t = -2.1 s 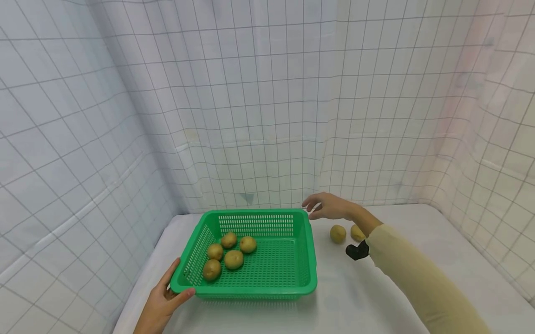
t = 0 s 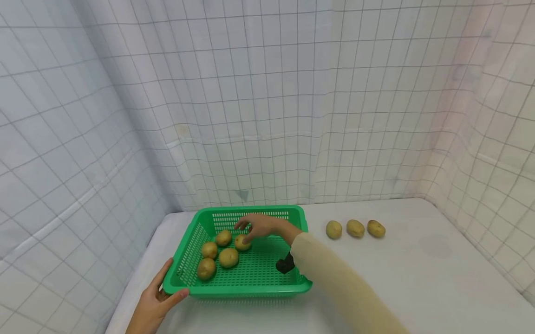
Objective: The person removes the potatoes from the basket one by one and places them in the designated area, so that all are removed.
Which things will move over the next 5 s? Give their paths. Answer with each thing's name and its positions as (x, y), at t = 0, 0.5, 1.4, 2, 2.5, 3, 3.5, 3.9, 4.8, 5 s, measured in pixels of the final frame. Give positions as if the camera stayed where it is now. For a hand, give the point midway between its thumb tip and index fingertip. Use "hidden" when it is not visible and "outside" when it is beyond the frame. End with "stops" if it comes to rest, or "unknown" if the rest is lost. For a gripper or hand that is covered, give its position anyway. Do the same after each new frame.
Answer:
yellow potato: (242, 243) (242, 243) (251, 238) (256, 231) (258, 230) (267, 225) (279, 220) (289, 216) (320, 208) (328, 207)
right hand: (230, 234) (231, 241) (239, 239) (245, 232) (247, 232) (256, 226) (267, 222) (277, 217) (309, 208) (315, 207)

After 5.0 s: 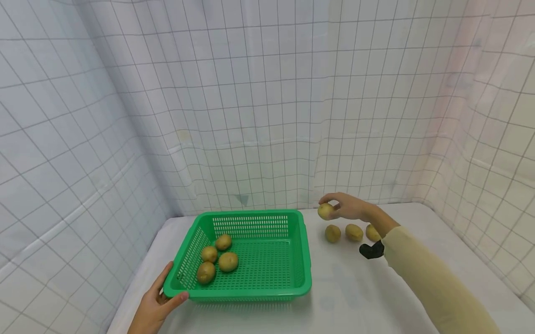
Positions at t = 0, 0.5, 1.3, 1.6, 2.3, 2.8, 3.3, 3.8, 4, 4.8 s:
yellow potato: (326, 211) (347, 211) (377, 217) (387, 221) (393, 233) stops
right hand: (313, 211) (334, 211) (365, 215) (374, 220) (380, 230) (383, 229) (384, 224) (373, 218) (363, 219) (345, 217)

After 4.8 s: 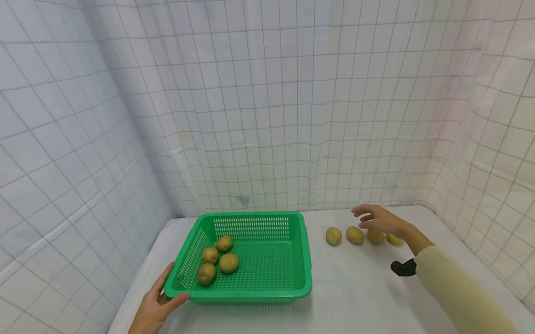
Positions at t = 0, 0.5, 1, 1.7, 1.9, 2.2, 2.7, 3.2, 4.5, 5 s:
right hand: (346, 219) (331, 220) (312, 218) (280, 219) (268, 217) (255, 219) (240, 227) (228, 240) (219, 265) (222, 259)

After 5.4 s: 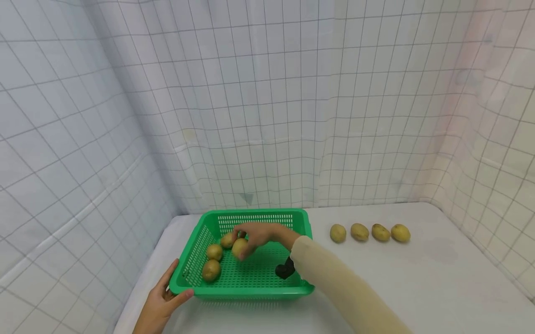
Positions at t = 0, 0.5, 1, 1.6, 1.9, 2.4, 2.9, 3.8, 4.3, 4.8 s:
large round yellow potato: (241, 248) (249, 242) (260, 235) (272, 231) (280, 228) (293, 225) (305, 222) (331, 235) (341, 246) (345, 255)
right hand: (228, 251) (237, 243) (248, 237) (260, 232) (268, 229) (281, 225) (293, 221) (321, 233) (329, 243) (333, 251)

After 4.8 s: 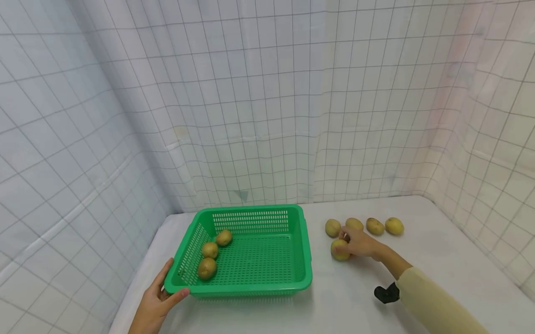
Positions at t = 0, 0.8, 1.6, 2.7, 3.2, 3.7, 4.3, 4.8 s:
right hand: (329, 246) (332, 244) (327, 235) (304, 219) (289, 219) (274, 221) (258, 224) (246, 226)

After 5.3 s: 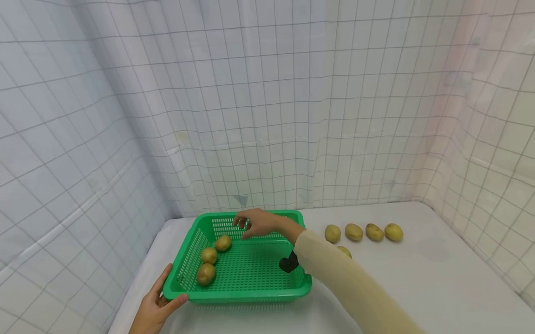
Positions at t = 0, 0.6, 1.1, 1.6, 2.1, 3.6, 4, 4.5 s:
small yellow potato: (223, 243) (223, 244) (226, 245) (230, 249) (226, 241) (252, 227) (260, 226) (271, 224)
right hand: (229, 233) (215, 242) (216, 244) (218, 250) (215, 244) (239, 229) (247, 228) (257, 227)

